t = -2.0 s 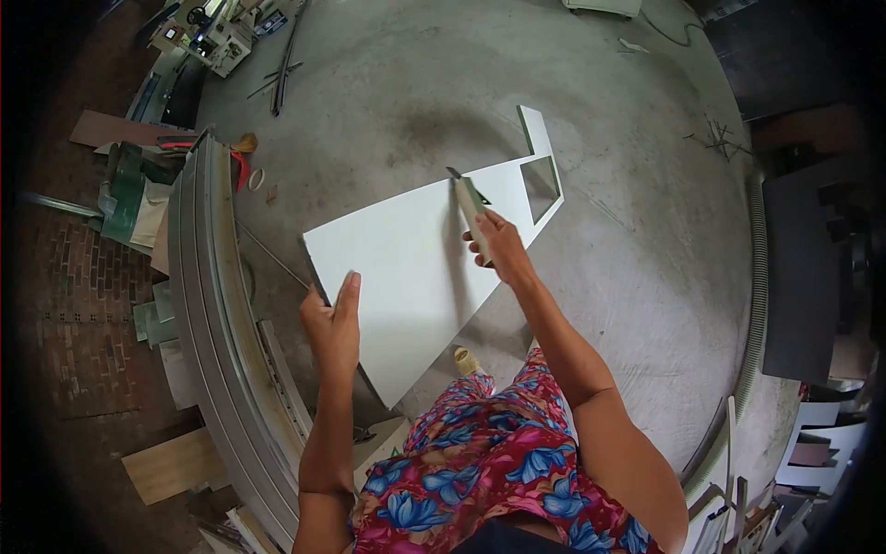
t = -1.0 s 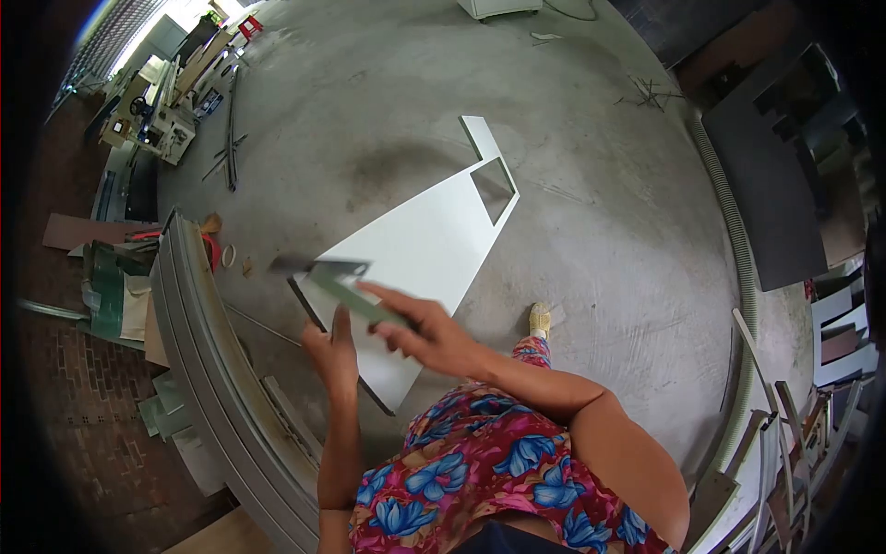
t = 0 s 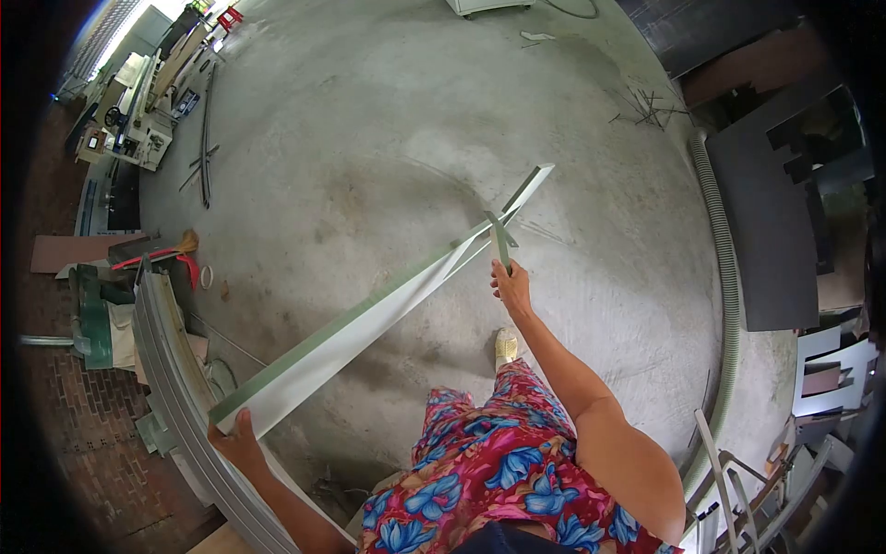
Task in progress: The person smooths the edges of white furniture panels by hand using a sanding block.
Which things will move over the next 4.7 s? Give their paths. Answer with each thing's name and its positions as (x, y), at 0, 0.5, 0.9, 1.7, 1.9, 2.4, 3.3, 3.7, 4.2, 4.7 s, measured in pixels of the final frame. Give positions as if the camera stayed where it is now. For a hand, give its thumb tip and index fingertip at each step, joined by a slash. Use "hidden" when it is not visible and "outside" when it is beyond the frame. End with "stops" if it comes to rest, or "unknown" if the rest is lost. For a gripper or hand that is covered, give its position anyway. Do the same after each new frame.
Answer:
white panel with rectangular cutout: (374, 319) (352, 280) (360, 257) (393, 282) (398, 274) (393, 274) (395, 125) (407, 93) (388, 118) (416, 82)
sanding block with metal blade: (501, 245) (535, 247) (540, 204) (525, 154) (510, 183) (521, 160) (529, 89) (508, 28) (531, 65) (575, 58)
left hand: (236, 406)/(220, 406) (207, 340)/(198, 339) (171, 310)/(159, 316) (126, 366)/(130, 379) (125, 356)/(125, 371) (113, 348)/(108, 364) (310, 83)/(261, 72) (405, 25)/(342, 19) (311, 16)/outside (270, 108)/(277, 95)
right hand: (494, 262)/(493, 267) (529, 265)/(531, 260) (538, 218)/(541, 215) (526, 166)/(534, 160) (515, 194)/(522, 186) (526, 169)/(532, 163) (519, 117)/(516, 108) (472, 62)/(476, 40) (466, 76)/(465, 75) (517, 60)/(514, 64)

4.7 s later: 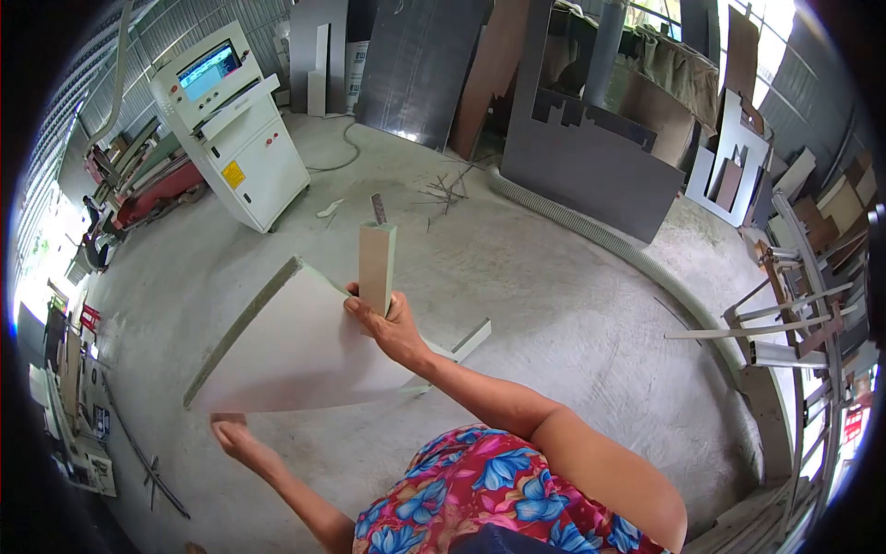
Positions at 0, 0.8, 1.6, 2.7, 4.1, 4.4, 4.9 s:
white panel with rectangular cutout: (305, 357) (372, 310) (382, 197) (422, 62) (411, 60) (420, 69) (440, 60)
sanding block with metal blade: (377, 266) (420, 191) (412, 130) (463, 46) (464, 32) (463, 35) (453, 34)
left hand: (216, 422)/(209, 407) (316, 371)/(329, 376) (320, 210)/(311, 247) (393, 43)/(363, 54) (373, 36)/(369, 40) (385, 43)/(382, 43) (414, 17)/(414, 24)
right hand: (348, 300)/(347, 300) (409, 213)/(401, 216) (412, 139)/(411, 151) (455, 43)/(449, 47) (451, 32)/(450, 34) (449, 37)/(453, 38) (443, 36)/(451, 38)

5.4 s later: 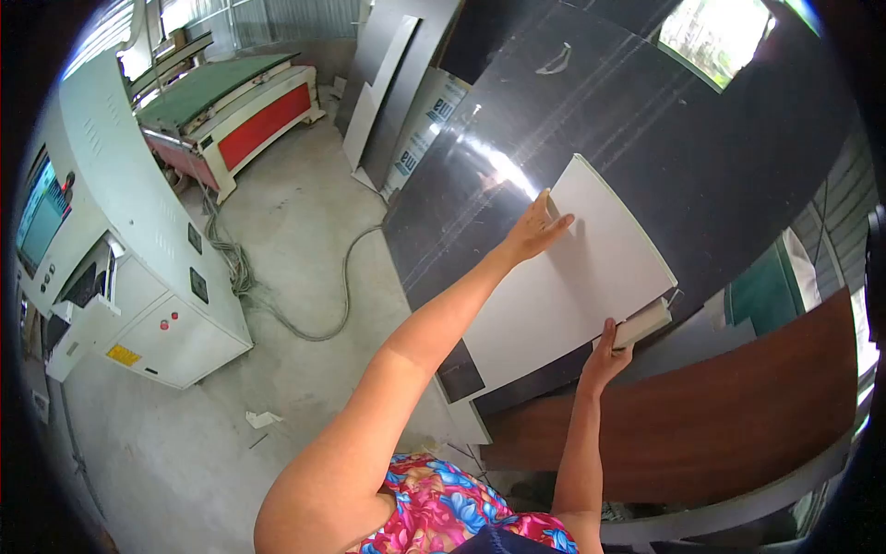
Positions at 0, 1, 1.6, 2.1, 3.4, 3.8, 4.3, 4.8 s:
white panel with rectangular cutout: (554, 298) (579, 292) stops
sanding block with metal blade: (640, 325) (667, 299) (595, 446) outside outside outside outside outside
left hand: (572, 219)/(542, 193) (350, 408)/(347, 416) (425, 370)/(417, 372) (571, 376)/(570, 372) (749, 493)/(746, 486) (754, 480)/(755, 468) (764, 335)/(745, 307) (765, 338)/(744, 330)
right hand: (612, 321)/(611, 321) (651, 299)/(645, 308) (583, 453)/(588, 452) outside outside stops

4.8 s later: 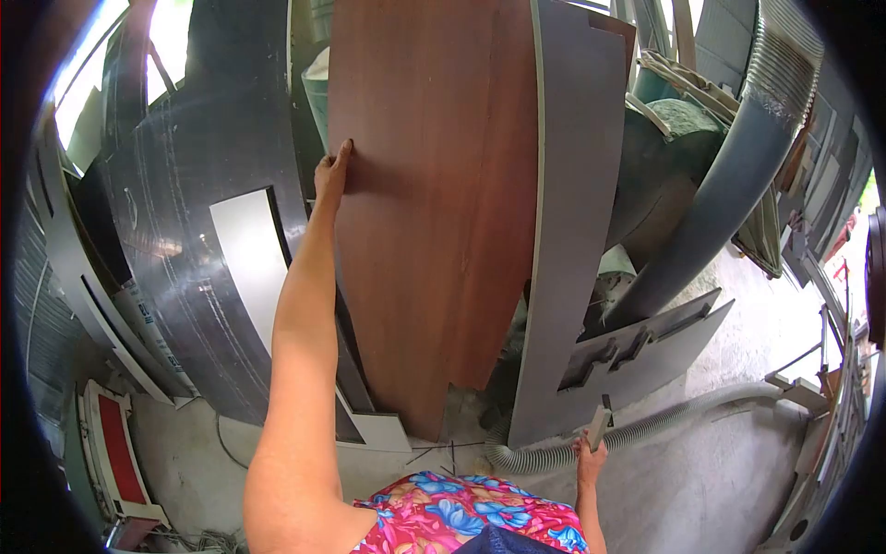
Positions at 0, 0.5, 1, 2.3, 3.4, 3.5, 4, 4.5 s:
sanding block with metal blade: (598, 425) (574, 408) (482, 420) (303, 421) (178, 418) (181, 412) (168, 393) (144, 360)
left hand: (349, 142)/(343, 162) (352, 148)/(337, 160) (367, 516)/(369, 520) outside (190, 526)/(189, 528) (175, 515)/(176, 517) (145, 456)/(147, 454) (124, 403)/(127, 405)
right hand: (584, 439)/(585, 433) (558, 424)/(561, 415) (490, 436)/(494, 428) (313, 434)/(317, 434) (178, 424)/(185, 423) (182, 423)/(189, 423) (169, 403)/(172, 406) (143, 368)/(146, 370)

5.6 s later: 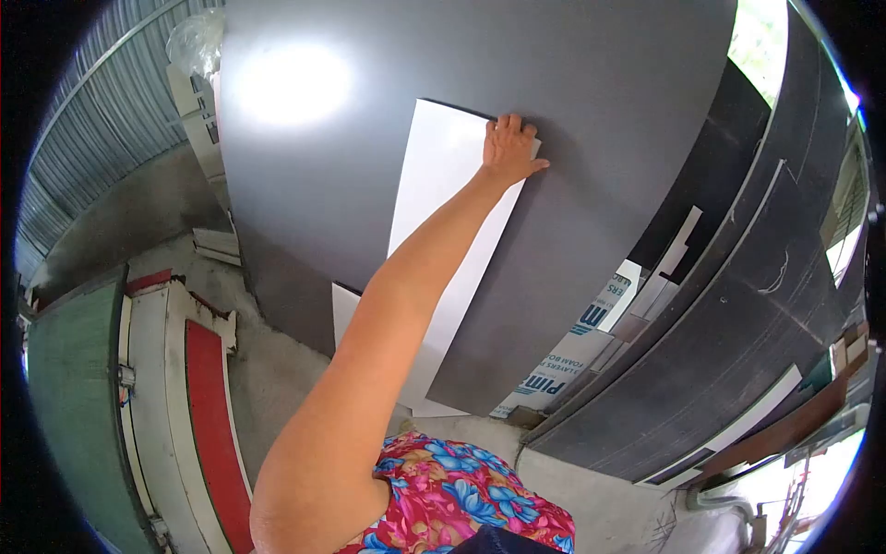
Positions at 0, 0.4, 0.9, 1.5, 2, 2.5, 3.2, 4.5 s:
sanding block with metal blade: (563, 455) (550, 468) (548, 420) (538, 412) (481, 397) (480, 412) (644, 453) outside
L-shaped white panel: (443, 242) (415, 242) (389, 376) (360, 462) (347, 368) (323, 353) (488, 346) (721, 522)
left hand: (544, 163)/(529, 129) (532, 174)/(515, 153) (462, 328)/(436, 321) outside/(335, 524) (476, 438)/(438, 378) (241, 310)/(214, 288) (531, 402)/(491, 348) (760, 486)/(748, 488)
right hand: (537, 462)/(537, 471) (542, 457)/(542, 465) (546, 437)/(548, 438) (533, 433)/(527, 429) (457, 434)/(455, 410) (456, 440)/(457, 428) (616, 466)/(611, 467) outside

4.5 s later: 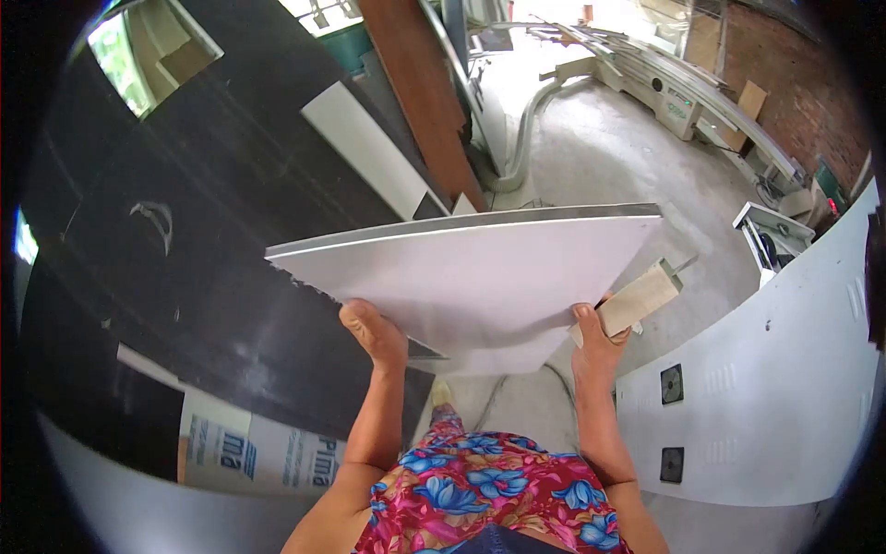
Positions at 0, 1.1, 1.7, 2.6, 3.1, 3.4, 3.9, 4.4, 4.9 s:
sanding block with metal blade: (634, 301) (471, 159) (478, 162) (479, 144) (527, 165) (605, 172) (621, 260) (576, 172) (624, 101)
L-shaped white panel: (485, 291) (377, 211) (409, 202) (414, 165) (450, 166) (525, 145) (545, 172) (492, 130) (559, 67)
left hand: (344, 308)/(367, 313) (311, 242)/(329, 263) (325, 223)/(339, 226) (343, 162)/(358, 183) (393, 149)/(407, 169) (464, 130)/(475, 152) (486, 118)/(505, 141) (421, 109)/(417, 106) (498, 48)/(491, 61)
right hand: (579, 301)/(589, 299) (442, 186)/(452, 179) (459, 170)/(461, 174) (457, 148)/(461, 153) (504, 164)/(506, 170) (578, 166)/(572, 174) (582, 233)/(597, 239) (539, 159)/(553, 161) (602, 92)/(603, 95)

